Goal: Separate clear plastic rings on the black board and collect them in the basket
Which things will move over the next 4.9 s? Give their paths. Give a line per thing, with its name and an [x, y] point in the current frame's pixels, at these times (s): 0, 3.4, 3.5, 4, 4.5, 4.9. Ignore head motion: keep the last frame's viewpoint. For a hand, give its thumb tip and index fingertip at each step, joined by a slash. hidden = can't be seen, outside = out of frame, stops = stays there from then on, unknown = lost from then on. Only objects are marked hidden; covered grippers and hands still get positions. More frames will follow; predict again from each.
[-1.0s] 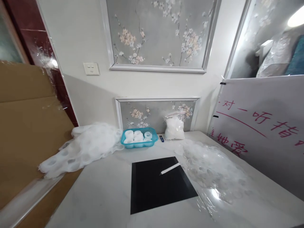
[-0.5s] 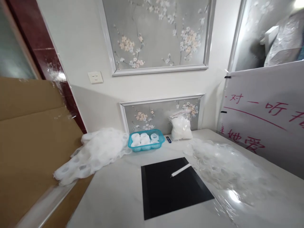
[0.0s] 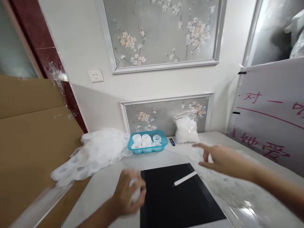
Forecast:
white flat pen-shaped craft tool: [185, 179] [101, 138] [98, 132] [153, 137] [189, 118] [210, 108]
translucent sheet of plastic rings: hidden outside outside [150, 167] [167, 153] [159, 129]

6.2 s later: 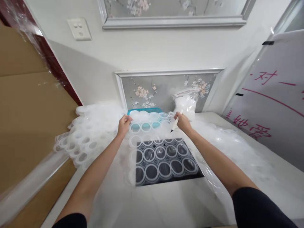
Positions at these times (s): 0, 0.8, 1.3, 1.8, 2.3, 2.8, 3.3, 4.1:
white flat pen-shaped craft tool: [175, 124] [171, 159] [155, 167] [157, 165] [155, 167] [154, 162] [155, 170] [171, 168]
translucent sheet of plastic rings: [159, 149] [164, 159] [166, 161] [166, 161] [166, 161] [168, 161] [167, 161] [165, 159]
left hand: [132, 118]/[131, 119] [143, 204]/[145, 194] [148, 206]/[145, 191] outside outside [147, 207]/[143, 191] [149, 205]/[142, 189] [163, 210]/[154, 192]
right hand: [175, 118]/[175, 118] [162, 153]/[157, 163] [149, 157]/[150, 152] [147, 159]/[140, 172] [140, 178]/[142, 177] [143, 177]/[145, 181] [144, 179]/[142, 182] [157, 177]/[156, 179]

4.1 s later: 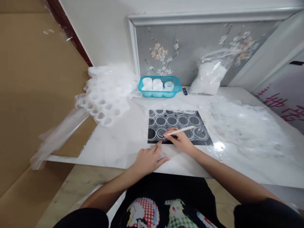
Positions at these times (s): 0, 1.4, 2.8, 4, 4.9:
white flat pen-shaped craft tool: [180, 131] [194, 126] [202, 132] [226, 123] [235, 101]
left hand: [168, 160]/[160, 148] [176, 158]/[167, 146] [194, 158]/[186, 142] [192, 151]/[185, 142] [144, 140]/[144, 140]
right hand: [165, 137]/[163, 138] [182, 126]/[179, 129] [192, 134]/[188, 135] [209, 121]/[203, 126] [231, 101]/[233, 98]

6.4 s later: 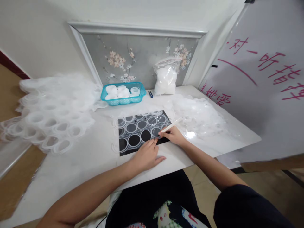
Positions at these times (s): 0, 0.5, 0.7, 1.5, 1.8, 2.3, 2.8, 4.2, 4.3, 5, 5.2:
white flat pen-shaped craft tool: [170, 127] [166, 130] [170, 134] [175, 127] [175, 127] [177, 128] [178, 127] [194, 102] [192, 107] [178, 133] [178, 135]
left hand: [165, 158]/[157, 146] [165, 158]/[158, 146] [165, 159]/[156, 148] [173, 152]/[167, 140] [174, 152]/[168, 141] [175, 161]/[166, 143] [175, 161]/[165, 142] [172, 168]/[166, 152] [169, 170]/[165, 154] [117, 156]/[120, 156] [116, 154]/[117, 160]
right hand: [159, 133]/[161, 137] [159, 135]/[159, 136] [161, 130]/[158, 132] [167, 130]/[167, 131] [167, 130]/[166, 132] [170, 124]/[167, 126] [167, 130]/[167, 134] [187, 105]/[188, 105] [183, 109]/[183, 109] [167, 133]/[164, 134] [167, 134]/[162, 135]

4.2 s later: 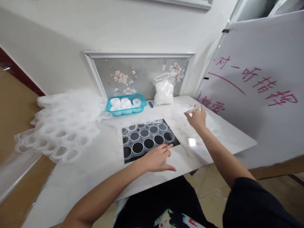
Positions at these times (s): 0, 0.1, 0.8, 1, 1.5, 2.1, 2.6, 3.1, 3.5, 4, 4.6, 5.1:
white flat pen-shaped craft tool: [191, 111] [190, 115] [179, 140] [178, 141] [187, 150] [163, 118] [164, 103] [144, 132] [136, 142] [139, 158] [151, 141] [152, 148]
translucent sheet of plastic rings: [145, 137] [145, 137] [144, 137] [144, 137] [146, 142] stops
left hand: [175, 173]/[168, 158] [173, 175]/[168, 160] [124, 163]/[126, 163] [123, 160]/[124, 166] [122, 168]/[123, 174] [125, 139]/[124, 142] [120, 124]/[120, 126] [126, 167]/[128, 164] [125, 173]/[128, 168] [126, 173]/[129, 170] [140, 169]/[140, 165] [139, 169]/[140, 165]
right hand: [186, 113]/[186, 113] [182, 117]/[182, 117] [169, 140]/[166, 141] [169, 141]/[165, 142] [172, 142]/[168, 139] [156, 123]/[157, 125] [155, 110]/[156, 112] [135, 143]/[134, 142] [126, 154]/[127, 155] [128, 158]/[126, 161] [140, 150]/[141, 153] [141, 155]/[140, 157]

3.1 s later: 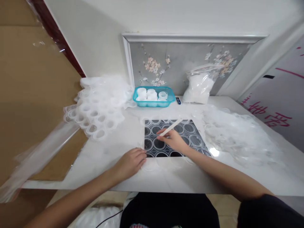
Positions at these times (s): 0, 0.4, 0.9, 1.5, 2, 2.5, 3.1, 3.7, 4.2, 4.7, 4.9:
white flat pen-shaped craft tool: [170, 128] [159, 136] [160, 153] [177, 139] [175, 148] [191, 138] [189, 144] [189, 147] [204, 126] [225, 125] [264, 121]
left hand: [145, 158]/[147, 156] [143, 163]/[147, 159] [145, 164]/[148, 162] [159, 165]/[159, 160] [158, 164]/[160, 161] [167, 163]/[166, 155] [177, 171]/[173, 152] [177, 176]/[173, 153] [176, 179]/[173, 156] [176, 143]/[175, 133] [175, 140]/[174, 137]
right hand: [158, 137]/[157, 135] [147, 146]/[148, 147] [149, 150]/[146, 153] [162, 146]/[162, 149] [162, 151]/[160, 152] [177, 138]/[175, 140] [175, 146]/[173, 147] [175, 148]/[171, 149] [192, 125]/[189, 128] [205, 123]/[200, 126] [238, 115]/[233, 116]

